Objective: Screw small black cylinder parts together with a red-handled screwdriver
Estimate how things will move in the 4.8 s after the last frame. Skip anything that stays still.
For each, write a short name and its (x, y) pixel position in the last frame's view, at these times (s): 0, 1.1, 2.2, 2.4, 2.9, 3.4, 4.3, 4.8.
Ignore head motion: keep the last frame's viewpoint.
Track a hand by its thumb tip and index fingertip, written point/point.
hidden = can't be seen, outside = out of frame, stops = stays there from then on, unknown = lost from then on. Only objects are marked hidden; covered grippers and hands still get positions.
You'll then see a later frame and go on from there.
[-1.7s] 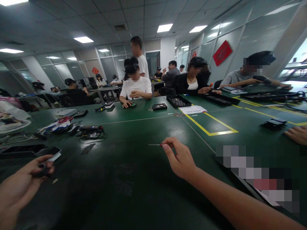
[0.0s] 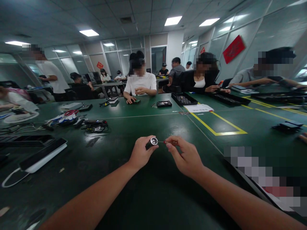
red-handled screwdriver: (166, 142) (168, 144) (167, 144) (167, 144) (168, 144) (172, 139) (170, 142) (173, 138)
left hand: (158, 145)/(156, 137) (161, 150)/(161, 142) (159, 149)/(160, 140) (159, 149)/(160, 140) (159, 149)/(160, 141) (157, 146)/(158, 138) stops
right hand: (169, 144)/(166, 142) (169, 144)/(164, 139) (168, 142)/(166, 142) (167, 142)/(165, 142) (168, 141)/(165, 137) (178, 131)/(176, 137) (173, 136)/(170, 137) (178, 131)/(177, 136)

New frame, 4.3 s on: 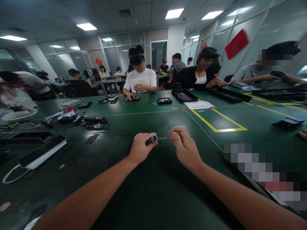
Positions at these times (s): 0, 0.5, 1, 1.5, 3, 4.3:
right hand: (173, 132)/(170, 134) (178, 127)/(177, 132) (175, 128)/(172, 132) (174, 132)/(171, 132) (169, 134)/(166, 136) (173, 132)/(172, 136)

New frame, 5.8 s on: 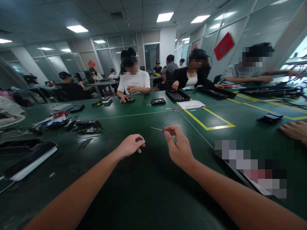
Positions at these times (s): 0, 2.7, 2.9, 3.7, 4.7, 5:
red-handled screwdriver: (163, 130) (160, 134) (159, 135) (165, 138) (158, 136) (157, 138)
small black cylinder with silver rim: hidden hidden hidden (138, 134) (144, 139) (144, 140)
right hand: (167, 133)/(164, 130) (162, 135)/(160, 133) (160, 137)/(158, 134) (158, 138)/(163, 140) (159, 137)/(158, 134) (158, 139)/(156, 138)

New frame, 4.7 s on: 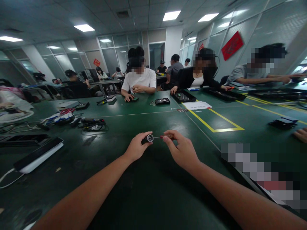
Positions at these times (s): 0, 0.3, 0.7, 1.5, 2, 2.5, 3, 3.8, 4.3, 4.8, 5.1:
right hand: (165, 137)/(163, 134) (164, 139)/(161, 139) (166, 138)/(162, 134) (167, 137)/(166, 135) (176, 128)/(172, 132) (166, 136)/(164, 137) (164, 138)/(162, 138) (165, 136)/(163, 137) (170, 133)/(168, 134) (168, 135)/(166, 136) (168, 135)/(167, 137)

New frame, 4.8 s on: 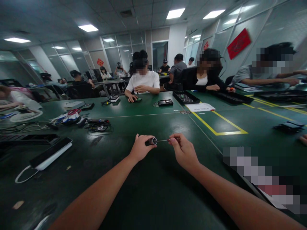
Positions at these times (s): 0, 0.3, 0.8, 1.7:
small black cylinder with silver rim: (152, 141) (153, 141) (153, 142) (144, 135)
left hand: (155, 145)/(155, 138) (156, 146)/(156, 139) (156, 147)/(156, 141) (149, 136)/(149, 132)

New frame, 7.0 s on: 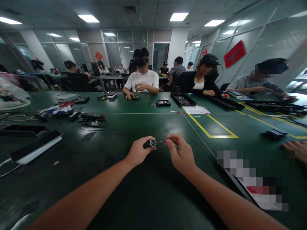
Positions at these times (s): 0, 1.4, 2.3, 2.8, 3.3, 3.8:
right hand: (168, 140)/(167, 138) (170, 140)/(167, 137) (177, 131)/(173, 137) (172, 134)/(169, 139) (171, 138)/(165, 141) (170, 138)/(166, 137)

